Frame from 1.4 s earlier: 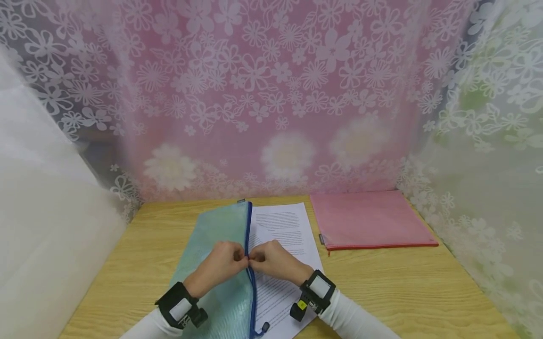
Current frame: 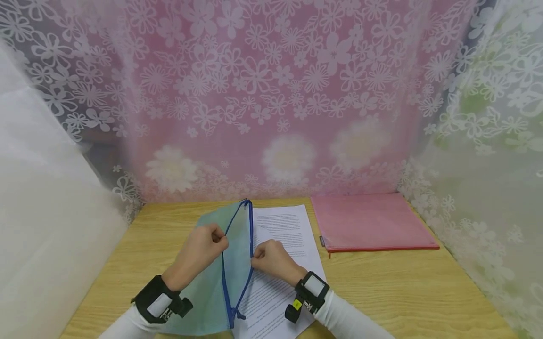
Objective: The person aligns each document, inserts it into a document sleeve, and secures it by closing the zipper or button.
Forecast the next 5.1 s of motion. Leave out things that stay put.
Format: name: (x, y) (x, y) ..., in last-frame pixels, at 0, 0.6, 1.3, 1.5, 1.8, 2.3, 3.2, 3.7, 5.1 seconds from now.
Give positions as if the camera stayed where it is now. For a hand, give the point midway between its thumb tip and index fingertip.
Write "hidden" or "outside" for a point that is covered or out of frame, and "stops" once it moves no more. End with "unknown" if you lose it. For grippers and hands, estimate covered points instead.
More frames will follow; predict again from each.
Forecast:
light blue mesh zipper pouch: (212, 268) (209, 261) (205, 260) stops
left hand: (228, 242) (208, 227) stops
right hand: (257, 263) (260, 261) (254, 258) (253, 258) (264, 256) (296, 252) (317, 255) (311, 249) (288, 259)

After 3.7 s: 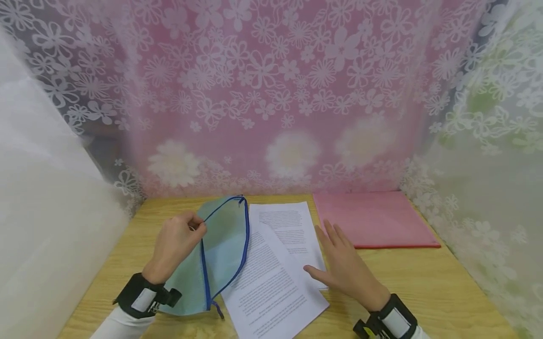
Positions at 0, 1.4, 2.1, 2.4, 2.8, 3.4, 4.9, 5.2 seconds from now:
right hand: (315, 246) (291, 256) (290, 255) (289, 254) (290, 256) (291, 255) (304, 265) (312, 263)

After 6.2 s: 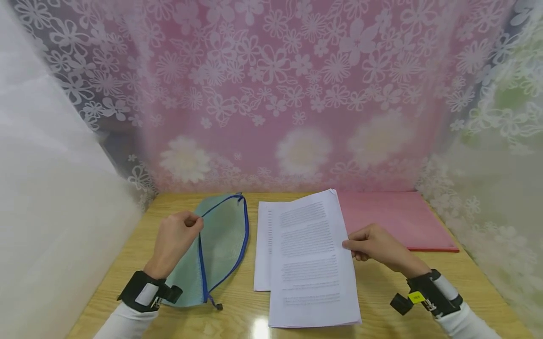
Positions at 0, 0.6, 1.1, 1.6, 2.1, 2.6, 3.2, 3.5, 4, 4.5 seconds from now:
light blue mesh zipper pouch: (205, 251) (205, 251) (204, 251) (206, 252) (212, 252) (220, 251) stops
stapled white printed document: (311, 256) (324, 235) (327, 229) (316, 237) (305, 240) (295, 247) (287, 247) (284, 245) stops
left hand: (205, 221) (204, 221) (206, 221) (208, 221) (214, 220) (222, 219) (230, 223) (232, 226) stops
right hand: (350, 250) (365, 231) (370, 225) (357, 231) (345, 232) (334, 237) (327, 237) (324, 236) (321, 235) (320, 235)

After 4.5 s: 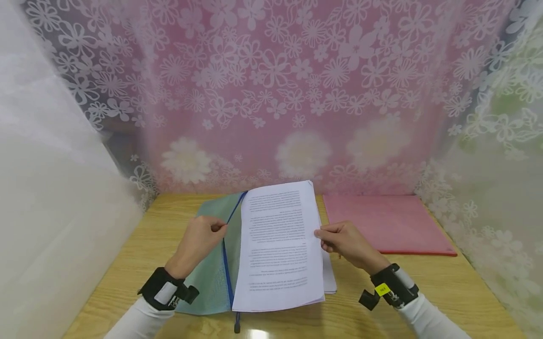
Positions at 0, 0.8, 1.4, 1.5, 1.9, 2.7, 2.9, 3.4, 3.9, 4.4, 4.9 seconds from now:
stapled white printed document: (279, 246) (274, 247) (277, 243) (275, 242) (272, 243) (268, 242) stops
left hand: (232, 228) (234, 228) (231, 227) (232, 227) (234, 227) (239, 228) (240, 228) (242, 227) (244, 228) (247, 227) (248, 226)
right hand: (318, 236) (312, 239) (314, 239) (313, 239) (309, 239) stops

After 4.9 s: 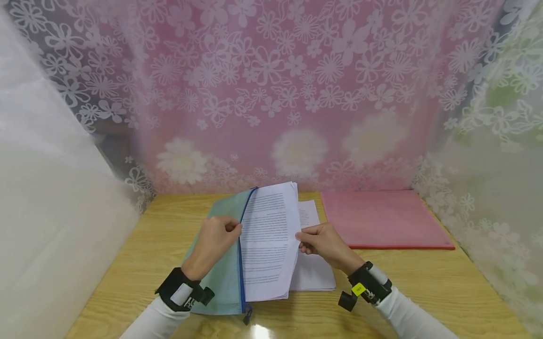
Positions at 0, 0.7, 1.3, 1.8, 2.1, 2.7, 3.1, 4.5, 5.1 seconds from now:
light blue mesh zipper pouch: (224, 254) (225, 254) (227, 254) (228, 255) (229, 255) (230, 255) (231, 255) (235, 255) (236, 256)
stapled white printed document: (263, 241) (261, 241) (259, 241) (256, 243) (254, 244) (252, 244) (250, 245) (244, 248) (242, 250)
left hand: (245, 226) (246, 226) (248, 226) (252, 226) (254, 226) (254, 227) (255, 226) (259, 227) (262, 229)
right hand: (299, 237) (297, 237) (294, 237) (290, 239) (289, 239) (286, 240) (284, 240) (277, 242) (274, 244)

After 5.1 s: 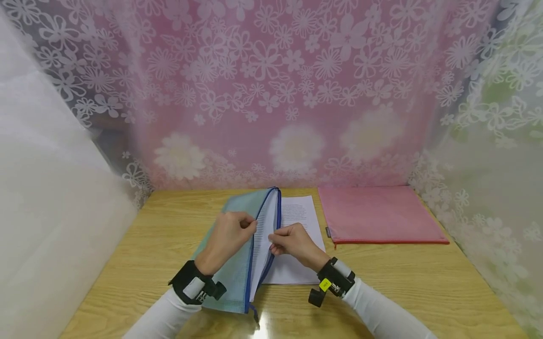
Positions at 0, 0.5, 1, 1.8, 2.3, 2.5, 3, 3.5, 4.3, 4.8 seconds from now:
right hand: (272, 239) (269, 240) (265, 242) (261, 245) (264, 247) (267, 252) (271, 258) (268, 268) (273, 292) (270, 305)

